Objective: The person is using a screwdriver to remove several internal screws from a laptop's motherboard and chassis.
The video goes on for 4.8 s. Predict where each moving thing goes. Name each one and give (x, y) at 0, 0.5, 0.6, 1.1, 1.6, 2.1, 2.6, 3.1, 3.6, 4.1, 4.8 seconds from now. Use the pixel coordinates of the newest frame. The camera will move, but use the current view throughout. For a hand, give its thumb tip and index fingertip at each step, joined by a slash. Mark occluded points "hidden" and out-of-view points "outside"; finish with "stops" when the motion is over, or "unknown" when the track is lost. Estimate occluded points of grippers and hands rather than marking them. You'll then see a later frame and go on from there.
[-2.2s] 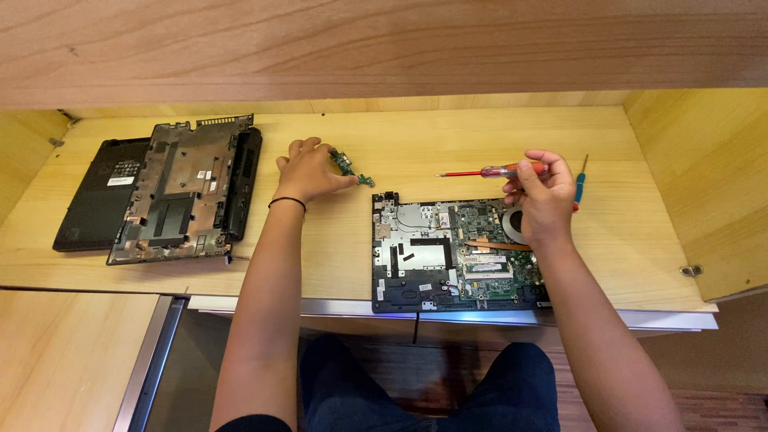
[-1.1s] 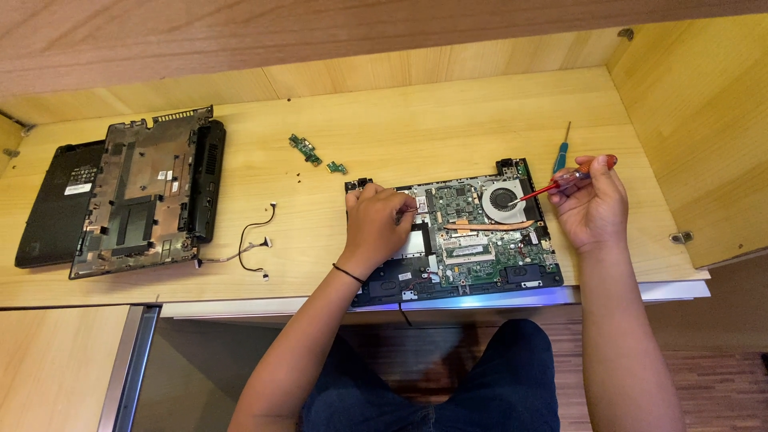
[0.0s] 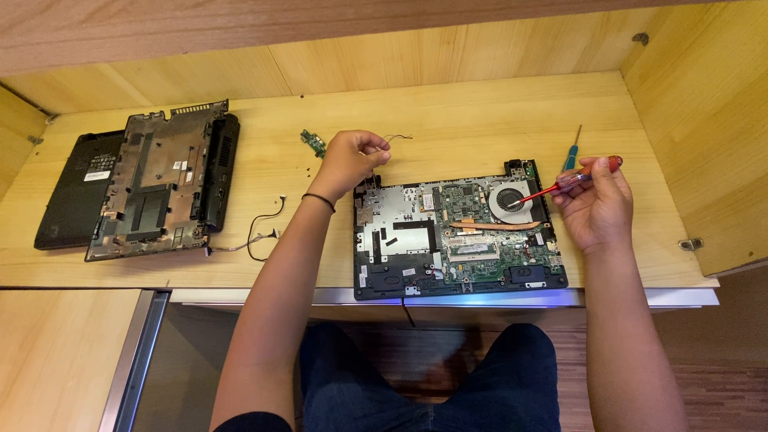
red-handled screwdriver: (570, 181) (566, 179) (566, 180) (565, 181) (567, 182) (575, 178) (571, 180) (457, 148) (443, 153) (439, 153) (418, 161)
thin black antenna wire: (395, 137) (411, 153) (418, 161) (427, 178) (397, 187) (393, 204) (396, 210) (406, 218) (416, 225) stops
left hand: (388, 156)/(389, 152) (407, 159)/(405, 152) (411, 163)/(412, 157) (422, 179)/(417, 180) (406, 194)/(416, 179) (388, 194)/(391, 188) (413, 207)/(399, 218) (413, 217)/(412, 194) stops
right hand: (600, 156)/(586, 162) (596, 156)/(583, 162) (596, 157)/(584, 162) (593, 159)/(582, 162) (570, 174)/(589, 157) (585, 166)/(612, 155) (581, 166)/(613, 151) (453, 145)/(482, 101) (439, 148)/(463, 107) (434, 149)/(456, 108) (407, 137)/(414, 127)

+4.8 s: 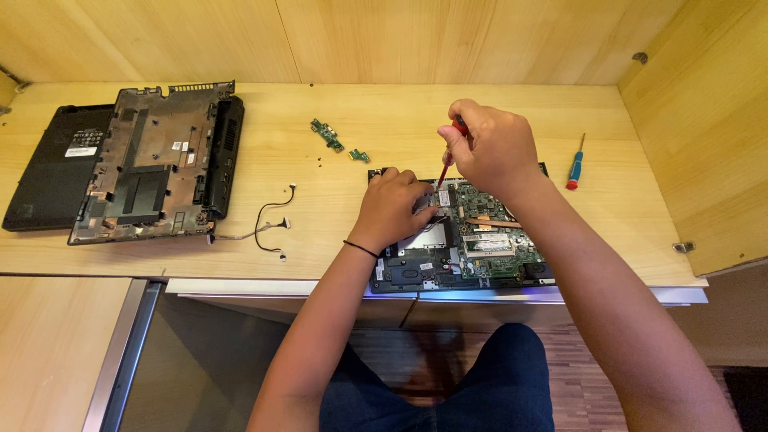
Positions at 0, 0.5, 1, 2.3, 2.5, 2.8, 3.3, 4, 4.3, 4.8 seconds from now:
red-handled screwdriver: (451, 154) (438, 161) (444, 161) (438, 157) (453, 153) (448, 144) (441, 165) (444, 169) (444, 139) (444, 131)
thin black antenna wire: (433, 221) (416, 217) stops
left hand: (431, 211)/(431, 191) (437, 190)/(431, 152) (445, 151)/(460, 146) (436, 153)/(450, 140) (457, 161)/(459, 148) (456, 165)/(438, 159) (444, 159)/(447, 152) (446, 160)/(455, 160) (457, 165)/(435, 152) (454, 160)/(446, 149)
right hand: (443, 129)/(450, 120) (448, 164)/(440, 162) (437, 141)/(437, 131) (447, 137)/(443, 125) (472, 142)/(461, 147) (436, 143)/(456, 131) (458, 162)/(432, 143) (470, 160)/(444, 143) (441, 153)/(450, 130) (445, 139)/(460, 132)

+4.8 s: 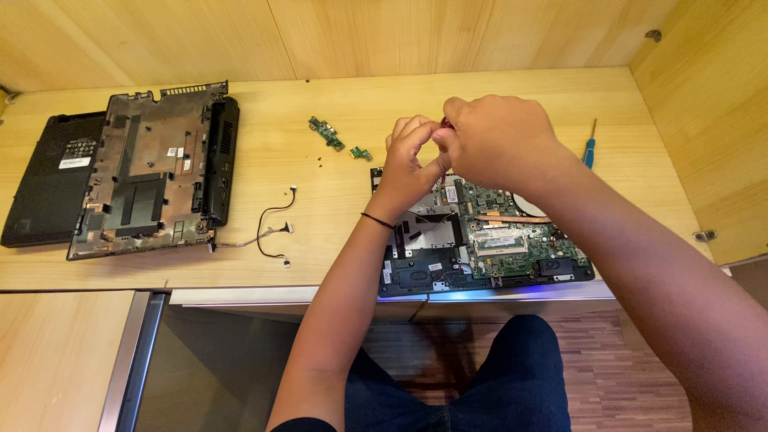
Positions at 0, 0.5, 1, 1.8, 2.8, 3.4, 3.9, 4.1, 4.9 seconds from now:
red-handled screwdriver: (446, 125) hidden hidden hidden hidden (510, 153) (549, 140) (566, 137) (562, 146)
tiny dark screw: hidden hidden hidden hidden hidden (458, 173) (484, 135) (505, 127) (499, 140)
left hand: (458, 155)/(449, 143) (460, 162)/(443, 150) (454, 160)/(450, 146) (457, 167)/(445, 153) (459, 174)/(449, 154) (438, 152)/(442, 144) (451, 209)/(453, 181) (447, 210)/(449, 185) (441, 200)/(448, 176)
right hand: (448, 133)/(463, 125) (429, 144)/(450, 137) (465, 173)/(445, 131) (438, 139)/(460, 133) (441, 166)/(450, 138) (529, 145)/(527, 132) (576, 134)/(579, 129) (597, 136)/(600, 130) (591, 145)/(595, 139)

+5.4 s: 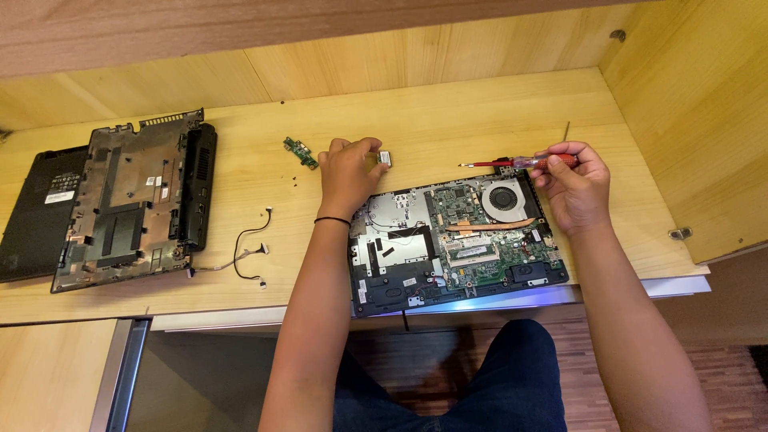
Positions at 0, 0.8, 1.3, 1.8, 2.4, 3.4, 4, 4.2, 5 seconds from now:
red-handled screwdriver: (523, 162) (507, 172) (512, 171) (566, 165) (570, 167) (499, 197) (460, 213) (461, 203) (467, 208)
tiny dark screw: (461, 166) (347, 180) (279, 189) stops
left hand: (384, 171)/(380, 150) (411, 173)/(412, 168) (277, 191)/(279, 190) (382, 212)/(389, 207) (422, 207)/(426, 193) (425, 230)/(428, 193) stops
right hand: (550, 158)/(554, 151) (532, 169)/(533, 158) (532, 166)/(535, 157) (599, 142)/(598, 144) (591, 146)/(610, 147) (491, 195)/(540, 161) (438, 221)/(457, 196) (444, 197)/(463, 181) (461, 205)/(470, 193)

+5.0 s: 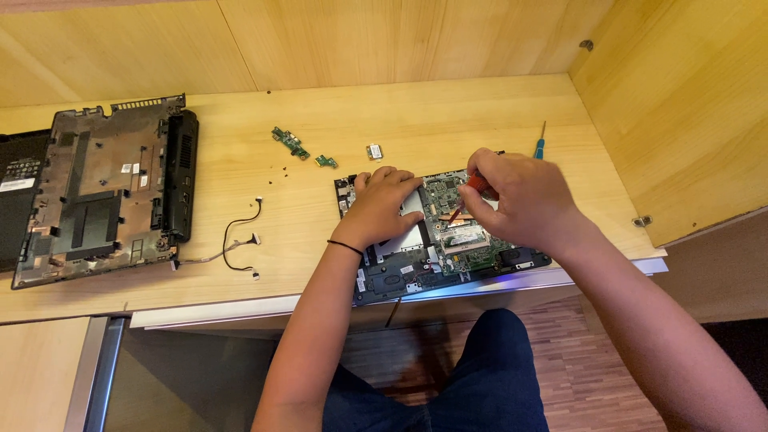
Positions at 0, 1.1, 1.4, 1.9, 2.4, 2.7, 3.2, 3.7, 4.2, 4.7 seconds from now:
red-handled screwdriver: (470, 192) hidden hidden (434, 180) (452, 192) (443, 189) (445, 192) (462, 190) (479, 187) (498, 184)
left hand: (419, 217)/(421, 183) (459, 214)/(453, 198) (466, 219)/(454, 215) (459, 211)/(449, 197) (462, 217)/(459, 204) (463, 217)/(459, 216) (467, 212)/(454, 203) (463, 212)/(456, 201) (428, 213)/(443, 212) (451, 190)/(451, 188)
right hand: (465, 189)/(474, 178) (438, 207)/(454, 183) (467, 208)/(451, 196) (442, 194)/(459, 184) (480, 197)/(475, 185) (471, 208)/(478, 194) (472, 203)/(465, 180) (448, 208)/(469, 186) (478, 210)/(448, 202) (510, 176)/(509, 168)

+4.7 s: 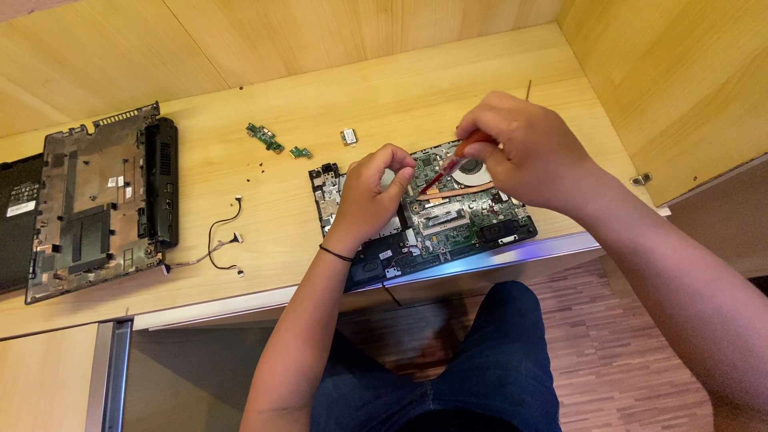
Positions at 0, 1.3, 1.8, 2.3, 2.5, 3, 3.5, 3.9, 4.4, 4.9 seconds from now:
red-handled screwdriver: (456, 160) (483, 156) (477, 158) (455, 182) (454, 185) (450, 192) hidden hidden hidden hidden
left hand: (412, 170)/(412, 168) (436, 205)/(436, 202) (434, 205)/(435, 201) (453, 179)/(468, 175) (466, 187)/(455, 178) (455, 185)/(452, 189) (464, 180)/(461, 174) (476, 187)/(458, 168) (470, 187)/(468, 162) (460, 180)/(458, 167)
right hand: (467, 149)/(465, 140) (483, 149)/(486, 133) (469, 154)/(474, 136) (488, 162)/(473, 165) (469, 180)/(466, 177) (459, 176)/(453, 171) (475, 171)/(463, 158) (445, 155)/(467, 149) (452, 162)/(467, 152) (466, 170)/(455, 159)

